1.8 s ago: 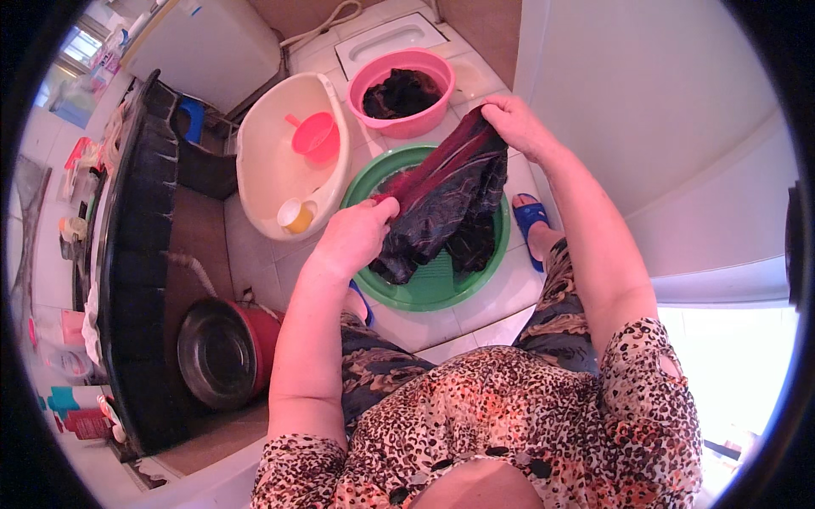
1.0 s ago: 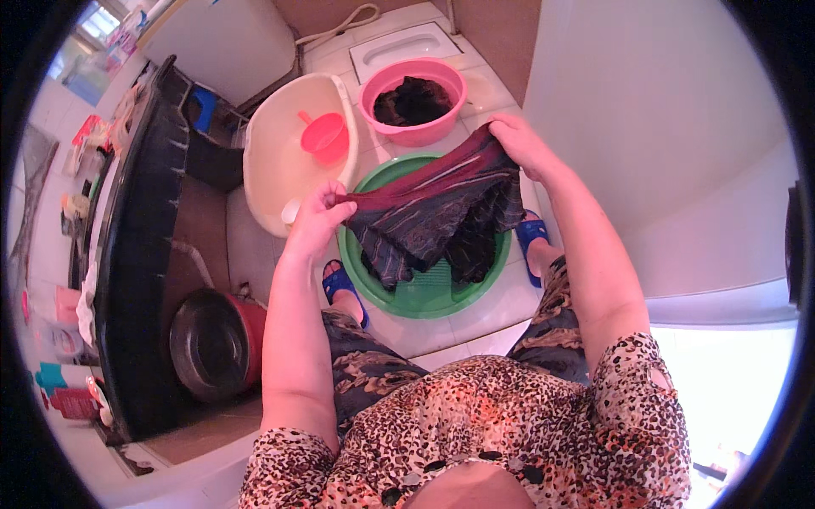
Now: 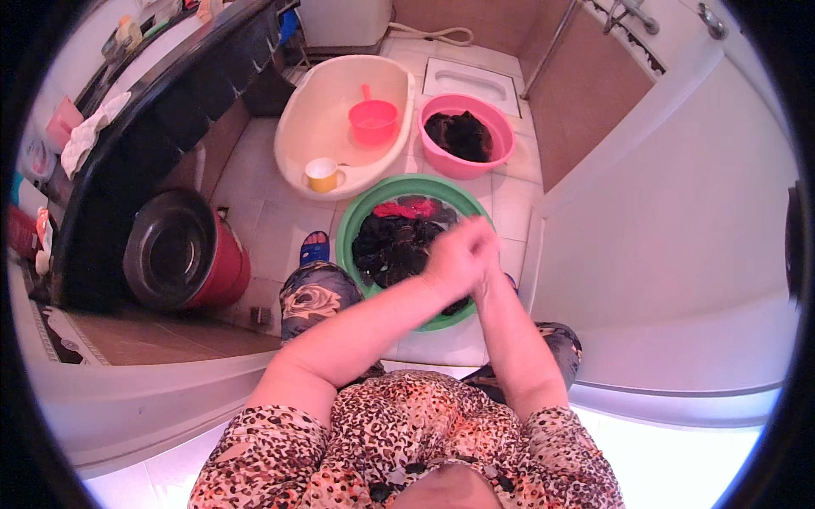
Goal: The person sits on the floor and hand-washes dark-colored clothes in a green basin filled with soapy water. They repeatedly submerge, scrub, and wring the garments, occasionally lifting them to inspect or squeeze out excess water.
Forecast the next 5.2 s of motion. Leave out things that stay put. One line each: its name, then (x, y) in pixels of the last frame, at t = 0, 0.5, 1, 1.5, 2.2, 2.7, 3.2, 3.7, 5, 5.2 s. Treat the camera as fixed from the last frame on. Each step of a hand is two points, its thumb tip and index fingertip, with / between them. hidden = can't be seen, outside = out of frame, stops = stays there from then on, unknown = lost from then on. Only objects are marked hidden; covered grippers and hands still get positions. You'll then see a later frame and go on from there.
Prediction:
dark striped underwear with maroon waistband: (420, 252) (420, 265) (422, 257) (446, 264) (435, 280) (434, 280) (446, 271) (441, 252) (429, 262) (437, 264)
left hand: (484, 234)/(475, 227) (492, 260)/(481, 251) (493, 258)/(481, 261) (459, 234)/(452, 230) (465, 230)/(453, 239) (457, 216)/(448, 230) (459, 205)/(449, 223) (422, 180)/(419, 201) (418, 175)/(423, 199) (429, 184)/(431, 206)
right hand: (482, 211)/(470, 216) (473, 228)/(458, 232) (473, 226)/(462, 235) (494, 207)/(484, 207) (454, 229)/(436, 231) (447, 231)/(432, 238) (458, 226)/(448, 233) (491, 210)/(483, 216) (444, 243)/(443, 238) (467, 219)/(458, 223)

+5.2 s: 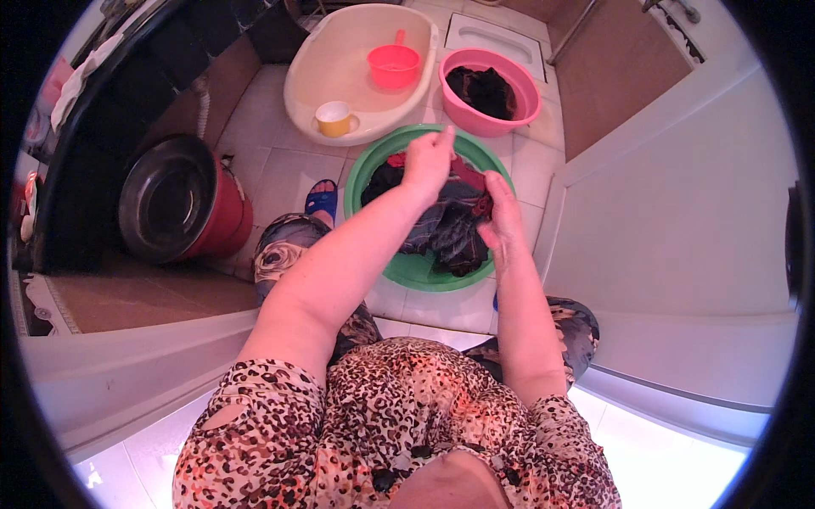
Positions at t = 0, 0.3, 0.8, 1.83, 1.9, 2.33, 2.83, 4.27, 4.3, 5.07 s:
dark striped underwear with maroon waistband: (455, 219) (430, 210) (451, 244) (484, 193) (473, 188) (429, 209) (452, 236) (438, 206) (437, 211) (451, 249)
left hand: (453, 131)/(453, 155) (503, 213)/(487, 206) (493, 185)/(480, 193) (463, 141)/(474, 136) (457, 129)/(465, 127) (516, 222)/(489, 218) (487, 179)/(470, 177) (520, 230)/(526, 207) (520, 240)/(521, 220) (486, 190)/(478, 195)
right hand: (491, 175)/(481, 177) (489, 191)/(471, 191) (478, 188)/(463, 190) (556, 170)/(533, 163) (539, 169)/(514, 161) (498, 193)/(472, 185) (469, 194)/(454, 193) (518, 194)/(499, 193) (515, 193)/(498, 195) (483, 191)/(468, 187)

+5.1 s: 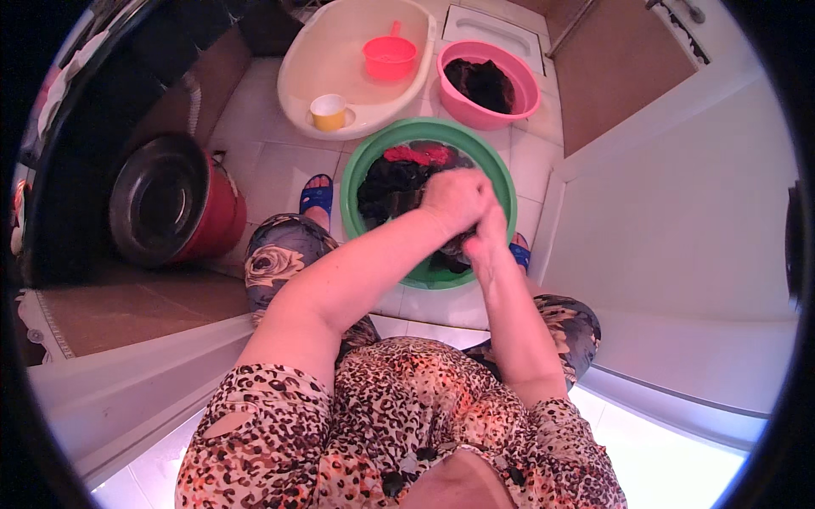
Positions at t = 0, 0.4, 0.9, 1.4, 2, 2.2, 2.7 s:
dark striped underwear with maroon waistband: (451, 244) (465, 221) (460, 192) (464, 239) (432, 213) (457, 218) (466, 226)
left hand: (487, 185)/(478, 190) (475, 167)/(460, 175) (449, 142)/(462, 133) (508, 191)/(514, 180) (515, 216)/(501, 214) (470, 154)/(452, 167) (484, 210)/(478, 167)
right hand: (484, 186)/(468, 181) (495, 177)/(480, 184) (482, 197)/(481, 188) (532, 180)/(501, 173) (494, 192)/(482, 189) (491, 173)/(489, 191) (494, 177)/(486, 175)

